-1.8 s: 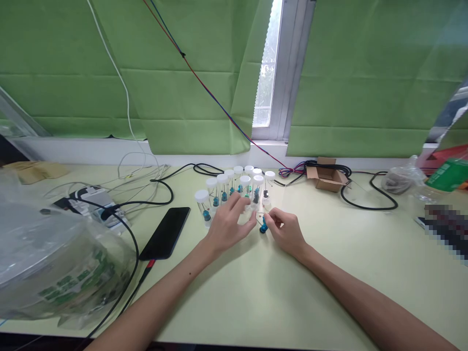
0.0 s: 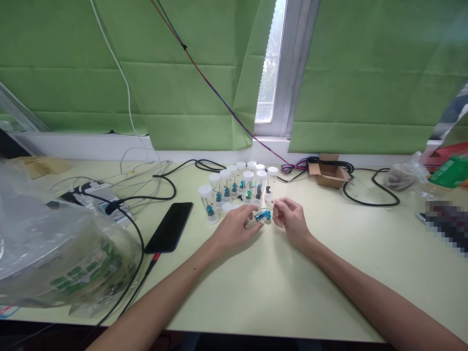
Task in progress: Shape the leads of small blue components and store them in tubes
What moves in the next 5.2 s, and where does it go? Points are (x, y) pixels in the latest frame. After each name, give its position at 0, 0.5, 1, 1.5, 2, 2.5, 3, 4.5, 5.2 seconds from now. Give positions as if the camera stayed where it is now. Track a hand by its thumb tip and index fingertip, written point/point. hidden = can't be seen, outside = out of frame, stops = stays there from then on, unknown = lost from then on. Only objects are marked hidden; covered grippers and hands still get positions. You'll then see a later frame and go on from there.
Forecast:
clear plastic tube: (254, 220) (254, 222) (255, 222) (255, 222) (255, 222) (255, 223) (255, 224) (256, 228) (256, 231)
blue component with wire leads: (260, 216) (256, 221) (252, 224) (252, 224) (253, 223) (251, 225) (249, 226) (248, 231) (248, 233)
left hand: (262, 223)/(261, 213) (262, 223)/(261, 212) (263, 223)/(262, 212) (263, 223)/(262, 212) (263, 223)/(260, 212) (263, 223)/(261, 211) (263, 224)/(262, 212) (265, 233)/(264, 227) (264, 237)/(264, 231)
right hand: (275, 200)/(278, 210) (270, 204)/(273, 213) (268, 207)/(272, 215) (267, 207)/(270, 213) (271, 203)/(275, 214) (268, 205)/(274, 215) (266, 208)/(272, 218) (267, 224)/(266, 226) (265, 228)/(271, 231)

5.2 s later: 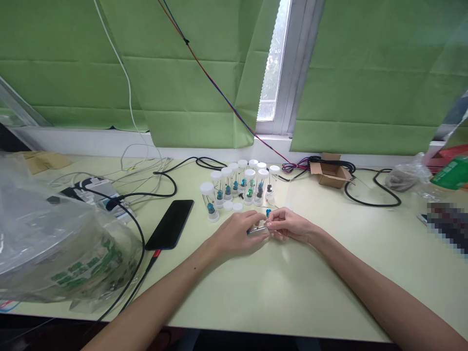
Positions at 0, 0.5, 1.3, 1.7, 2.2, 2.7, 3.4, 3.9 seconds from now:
clear plastic tube: (257, 229) (257, 229) (246, 217) (245, 210) (258, 212) stops
blue component with wire leads: (249, 231) (249, 227) (248, 219) (252, 217) (258, 214) stops
left hand: (265, 235)/(265, 230) (265, 235)/(267, 229) (253, 203)/(247, 196) (258, 208)/(251, 201) (264, 214)/(257, 204) (244, 198)/(245, 199) (256, 206)/(256, 203) (264, 219)/(260, 216)
right hand: (266, 227)/(272, 229) (266, 227)/(271, 229) (266, 207)/(270, 219) (268, 207)/(268, 214) (257, 224)/(256, 210) (260, 224)/(258, 212) (265, 219)/(265, 220) (268, 217)/(266, 222)

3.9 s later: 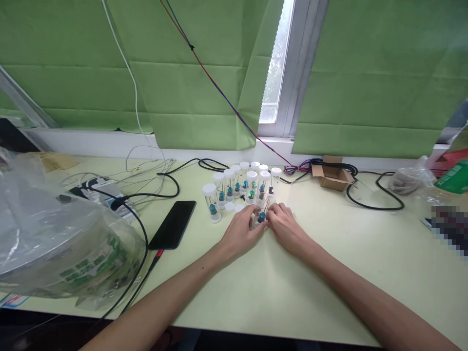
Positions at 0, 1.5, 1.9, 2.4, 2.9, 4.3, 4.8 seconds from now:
clear plastic tube: (262, 214) (253, 212) (254, 212) (255, 214) (256, 217) (266, 217) (265, 217)
blue component with wire leads: (261, 217) (249, 214) (250, 215) (253, 216) (255, 219) (266, 220) (264, 221)
left hand: (266, 221)/(262, 217) (251, 218)/(254, 209) (253, 219)/(256, 211) (254, 221)/(258, 213) (258, 223)/(262, 215) (262, 224)/(267, 207) (243, 212)/(246, 200)
right hand: (270, 219)/(267, 223) (283, 201)/(276, 201) (284, 201)/(279, 201) (282, 203)/(276, 204) (282, 204)/(277, 202) (269, 211)/(270, 202) (264, 217)/(266, 206)

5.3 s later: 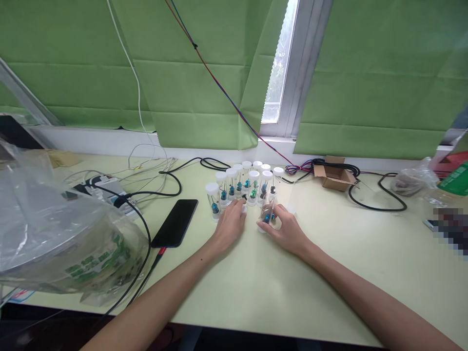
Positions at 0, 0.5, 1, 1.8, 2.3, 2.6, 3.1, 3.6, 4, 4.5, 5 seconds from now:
blue component with wire leads: (266, 218) (269, 216) (271, 222) (270, 224) (271, 226) stops
left hand: (243, 212)/(249, 205) (251, 196)/(254, 198) (245, 191)/(249, 201) (251, 198)/(250, 207) (250, 200)/(245, 212) (253, 203)/(249, 215) (256, 206)/(249, 215) (254, 207)/(249, 215) stops
right hand: (261, 223)/(264, 217) (263, 219)/(264, 215) (263, 224)/(260, 214) (262, 229)/(258, 217) (262, 231)/(258, 221) stops

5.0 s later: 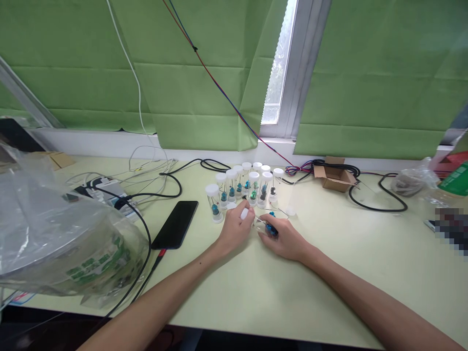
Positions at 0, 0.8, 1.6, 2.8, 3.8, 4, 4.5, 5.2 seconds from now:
clear plastic tube: (264, 225) (264, 226) (264, 226) (264, 226) (263, 228) (264, 228) (266, 223) (264, 203)
blue component with wire leads: (271, 229) (271, 229) (271, 230) (270, 230) (271, 232) (270, 234) (269, 226) (265, 211)
white tube cap: (244, 214) (244, 214) (245, 215) (244, 215) (249, 219) (254, 217) (270, 205) (271, 188)
left hand: (252, 209)/(249, 218) (251, 209)/(249, 219) (250, 210)/(249, 219) (254, 210)/(249, 219) (260, 216)/(256, 214) (264, 221)/(257, 207) (251, 215)/(254, 226) (281, 261)/(276, 266)
right hand: (262, 235)/(258, 225) (263, 236)/(258, 225) (262, 236)/(258, 225) (262, 236)/(258, 226) (261, 231)/(257, 224) (261, 230)/(256, 212) (263, 222)/(267, 200) (262, 202)/(265, 182)

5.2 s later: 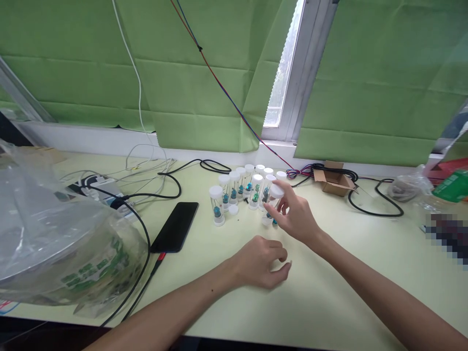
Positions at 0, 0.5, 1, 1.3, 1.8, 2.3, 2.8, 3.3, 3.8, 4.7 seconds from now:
clear plastic tube: (272, 206) (280, 195) (312, 161) (303, 173) (291, 190) stops
blue component with wire leads: (270, 214) (276, 205) (306, 169) (299, 180) (290, 195) stops
white tube cap: (277, 190) (286, 179) (323, 144) (310, 159) (296, 174) (294, 177) stops
left hand: (288, 265)/(283, 270) (270, 240)/(261, 249) (273, 243)/(262, 249) (272, 244)/(262, 250) (272, 245)/(262, 251) (272, 245)/(262, 252) (271, 238)/(262, 248) (252, 217)/(253, 206) (248, 213)/(248, 198) (248, 209)/(250, 195)
right hand: (268, 205)/(272, 184) (273, 195)/(279, 177) (305, 154)/(316, 140) (297, 168)/(304, 161) (287, 184)/(289, 178) (286, 180)/(288, 179) (293, 168)/(297, 156) (277, 215)/(275, 208) (276, 219)/(277, 207) (276, 222)/(277, 207)

